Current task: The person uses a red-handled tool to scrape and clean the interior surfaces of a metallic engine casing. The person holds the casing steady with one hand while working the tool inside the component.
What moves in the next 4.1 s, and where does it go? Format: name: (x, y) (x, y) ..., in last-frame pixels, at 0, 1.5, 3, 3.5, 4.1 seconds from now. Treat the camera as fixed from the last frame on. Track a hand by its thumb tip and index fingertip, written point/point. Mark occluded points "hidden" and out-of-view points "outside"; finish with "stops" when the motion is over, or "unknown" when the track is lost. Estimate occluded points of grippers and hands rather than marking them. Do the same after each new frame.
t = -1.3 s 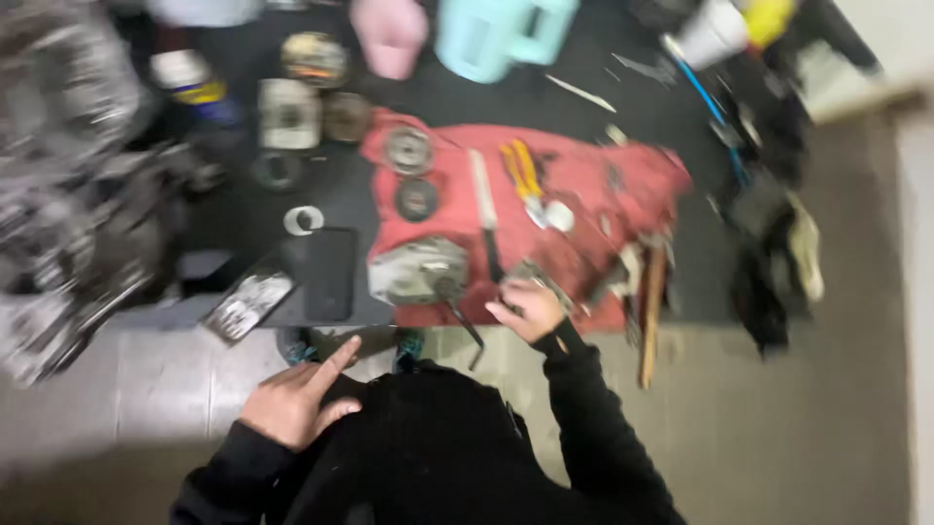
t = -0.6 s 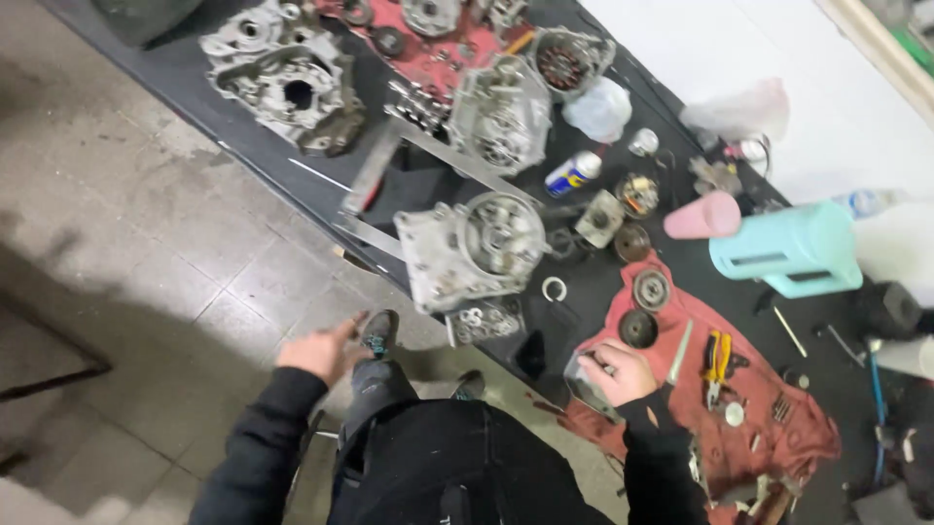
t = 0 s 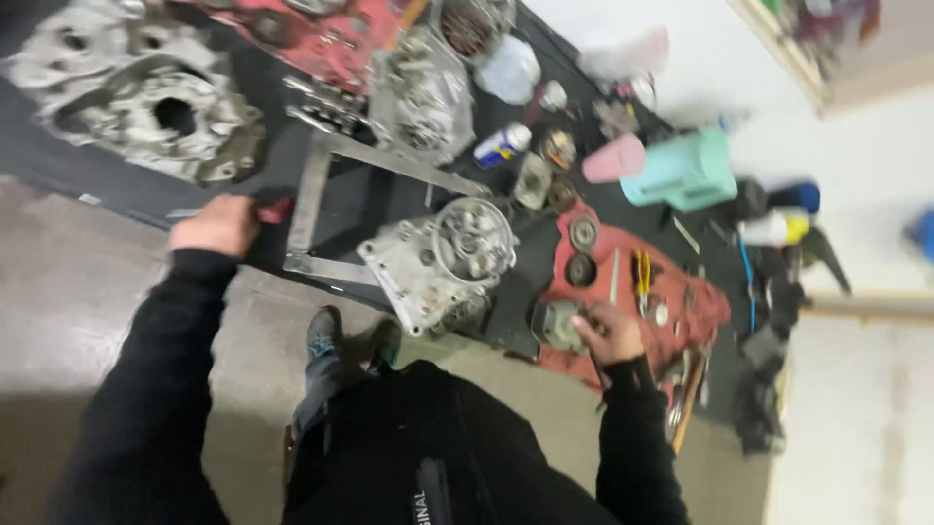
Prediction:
red-handled T-wrench: (271, 213) (431, 284) (412, 278) (425, 282) (429, 276)
left hand: (253, 215)/(243, 213) (412, 271)/(414, 265) (412, 294)/(427, 271) (411, 292)/(424, 273) (416, 291)/(417, 281)
right hand: (578, 325)/(589, 326) (485, 329)/(450, 322) (489, 309)/(453, 297) (479, 302)/(420, 295) (478, 284)/(483, 268)

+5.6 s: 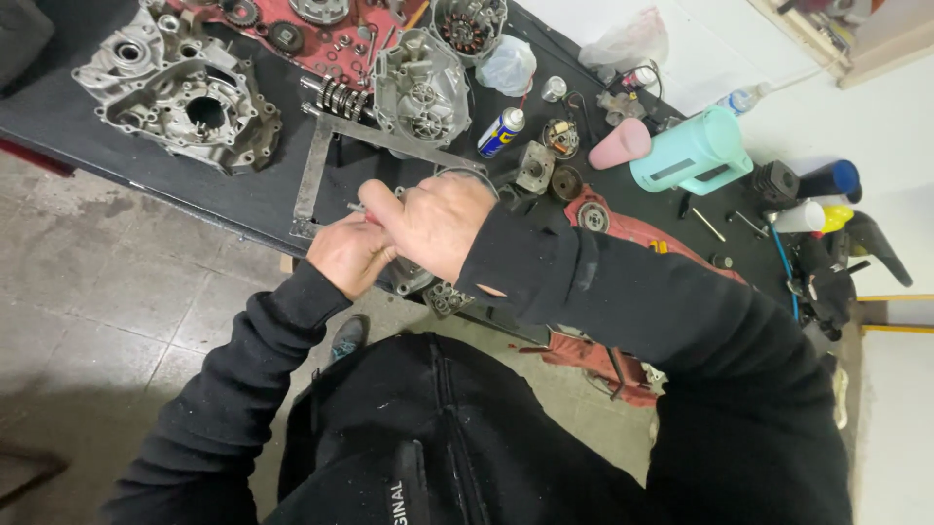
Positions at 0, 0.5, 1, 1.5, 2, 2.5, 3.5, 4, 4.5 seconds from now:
red-handled T-wrench: (382, 222) (389, 239) (406, 207) (426, 170) (429, 181) (429, 193) (429, 197) (420, 185) (443, 219)
left hand: (401, 251)/(400, 244) (401, 242)/(392, 232) (407, 211)/(410, 199) (421, 195)/(416, 187) (424, 201)/(421, 195) (421, 202)/(426, 188) (424, 207)/(425, 198) (423, 203)/(426, 193) (421, 211)/(415, 207)
right hand: (382, 225)/(389, 201) (407, 237)/(395, 222) (426, 200)/(413, 192) (420, 220)/(462, 185) (417, 229)/(451, 187) (419, 244)/(437, 202) (424, 270)/(455, 218) (446, 198)/(412, 164) (441, 197)/(425, 178)

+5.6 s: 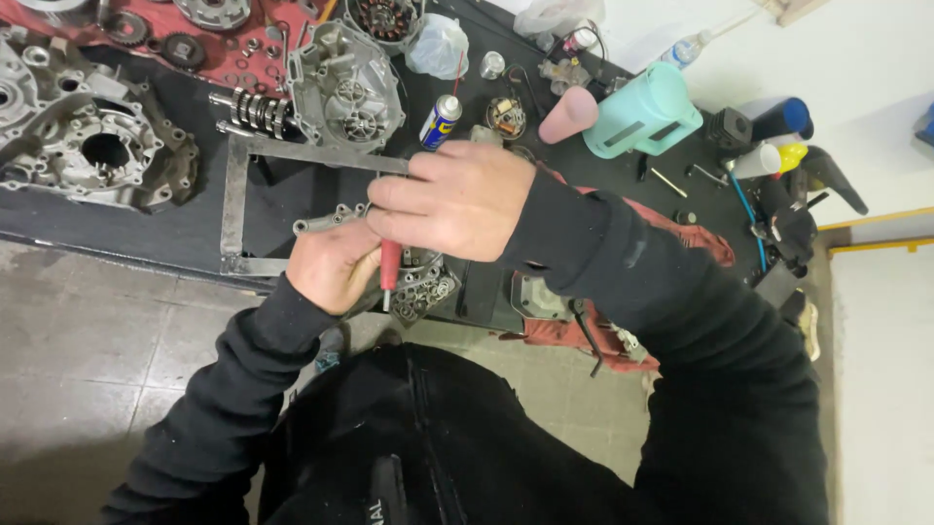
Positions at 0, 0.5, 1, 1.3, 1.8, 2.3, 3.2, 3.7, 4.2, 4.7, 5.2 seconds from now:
red-handled T-wrench: (390, 260) (365, 237) (391, 240) (405, 238) (402, 240) (383, 256) (392, 238) (472, 319) (423, 300) (423, 290) (557, 222)
left hand: (389, 249)/(393, 242) (394, 259)/(391, 243) (401, 256)/(407, 241) (398, 253)/(399, 230) (400, 250)/(403, 238) (390, 254)/(392, 235) (393, 257)/(398, 244) (382, 261)/(391, 242) (395, 263)/(395, 256) (303, 259)/(302, 263) (337, 253)/(338, 226)
right hand: (413, 230)/(378, 218) (413, 243)/(365, 242) (391, 307)/(424, 243) (389, 300)/(421, 235) (398, 318)/(427, 253) (398, 329)/(439, 254) (416, 328)/(459, 259) (415, 288)/(422, 260) (453, 301)/(455, 272) (410, 315)/(402, 286) (528, 265)/(539, 241)

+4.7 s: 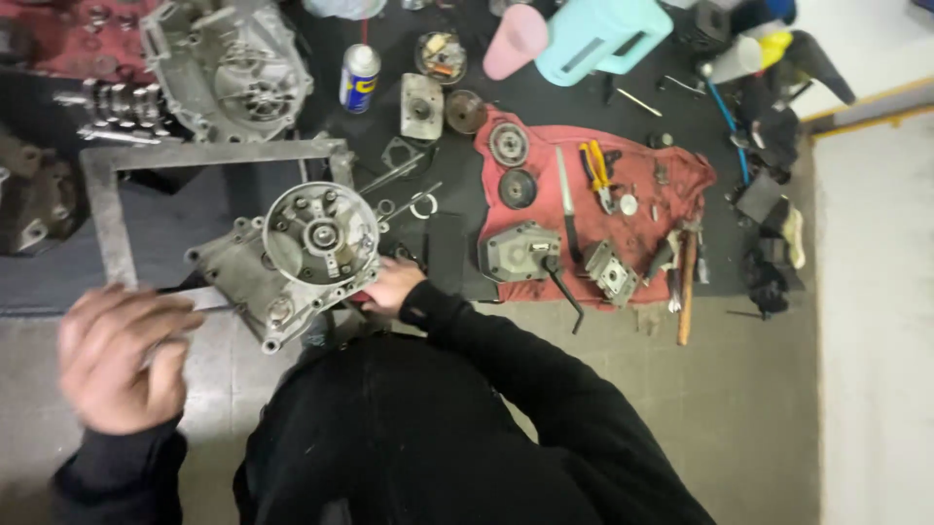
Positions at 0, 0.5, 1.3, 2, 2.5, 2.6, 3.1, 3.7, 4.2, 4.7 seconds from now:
red-handled T-wrench: (362, 298) (461, 248) (215, 248) (202, 224) (216, 242) (182, 267) (208, 256) (237, 243) (250, 196) (221, 194)
left hand: (183, 321)/(187, 321) (226, 303)/(216, 274) (328, 198)/(328, 172) (328, 186)/(331, 168) (323, 189)/(324, 159) (323, 191)/(331, 171) (313, 199)/(332, 160) (324, 200)/(334, 181) (333, 190)/(323, 187) (334, 192)/(323, 191)
right hand: (368, 308)/(352, 280) (472, 253)/(480, 223) (324, 216)/(290, 181) (271, 249)/(304, 170) (288, 243)/(343, 166) (298, 308)/(341, 244) (299, 316)/(312, 242) (307, 251)/(342, 169) (299, 184)/(369, 179) (280, 176)/(343, 166)

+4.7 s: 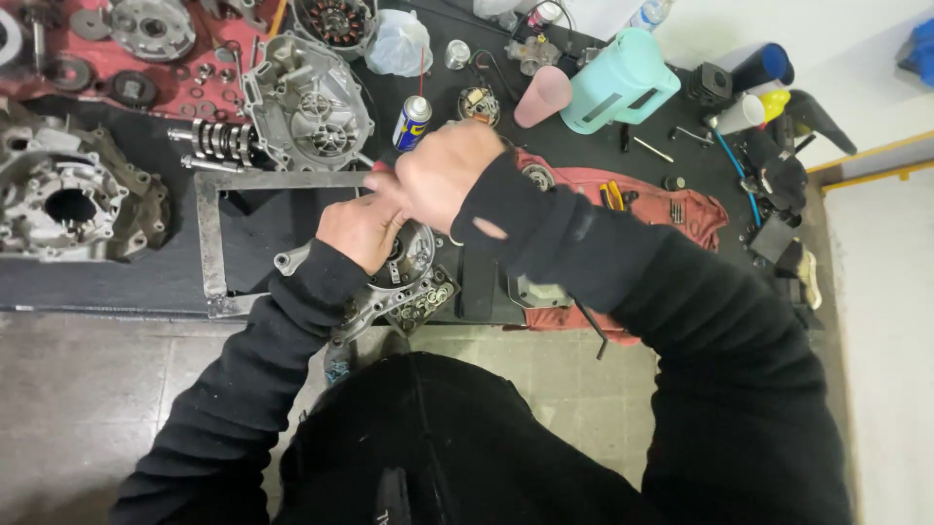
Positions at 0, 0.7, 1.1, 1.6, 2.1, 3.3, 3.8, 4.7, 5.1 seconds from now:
red-handled T-wrench: (388, 172) (397, 183) (377, 183) (382, 202) (370, 200) (364, 170) (364, 168) (375, 216) (363, 227)
left hand: (409, 210)/(399, 210) (403, 207)/(388, 211) (392, 202)/(392, 200) (381, 208)/(383, 193) (396, 226)/(401, 192) (400, 230)/(396, 200) (384, 213)/(385, 205) (393, 216)/(393, 210) (386, 222)/(379, 216)
right hand: (381, 188)/(428, 183) (399, 209)/(432, 179) (394, 196)/(399, 170) (397, 200)/(389, 181) (355, 258)/(353, 193) (373, 241)/(386, 222) (377, 230)/(387, 212) (391, 213)/(400, 194) (370, 251)/(371, 215)

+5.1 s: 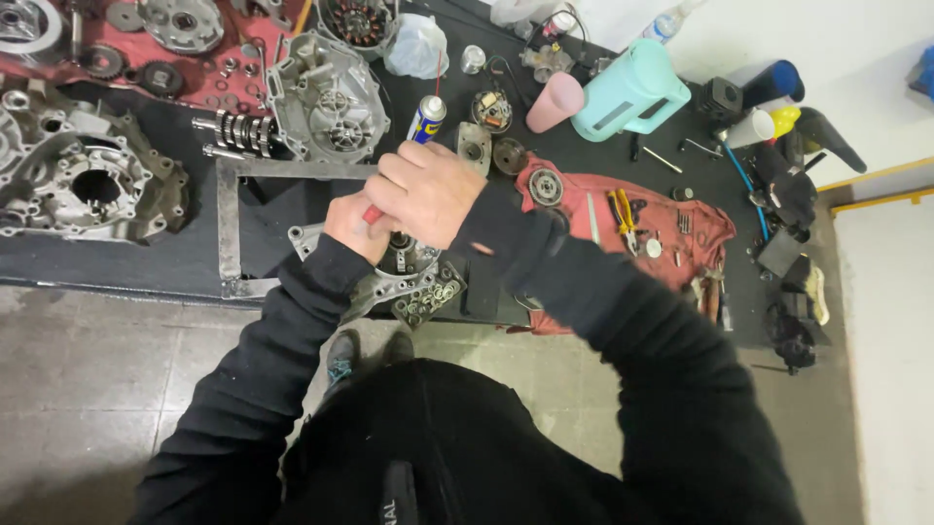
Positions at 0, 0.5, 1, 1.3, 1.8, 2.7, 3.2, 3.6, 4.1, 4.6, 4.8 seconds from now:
red-handled T-wrench: (375, 213) (362, 204) (363, 214) (355, 220) (369, 188) (373, 196) (374, 201) (374, 197) (367, 233) (336, 195) (362, 212)
left hand: (397, 211)/(390, 204) (389, 197)/(377, 203) (371, 208)/(379, 207) (362, 211)/(371, 204) (381, 212)/(377, 203) (374, 214)/(380, 192) (381, 214)/(383, 193) (377, 221)/(374, 212) (372, 220)/(373, 208) (371, 214)/(368, 214) (379, 224)/(383, 214)
right hand: (381, 233)/(384, 199) (383, 202)/(368, 186) (393, 205)/(352, 202) (383, 214)/(341, 209) (365, 232)/(358, 174) (361, 247)/(373, 190) (367, 248)/(392, 194) (360, 255)/(370, 208) (383, 269)/(396, 219) (365, 202)/(394, 185) (351, 245)/(324, 217)

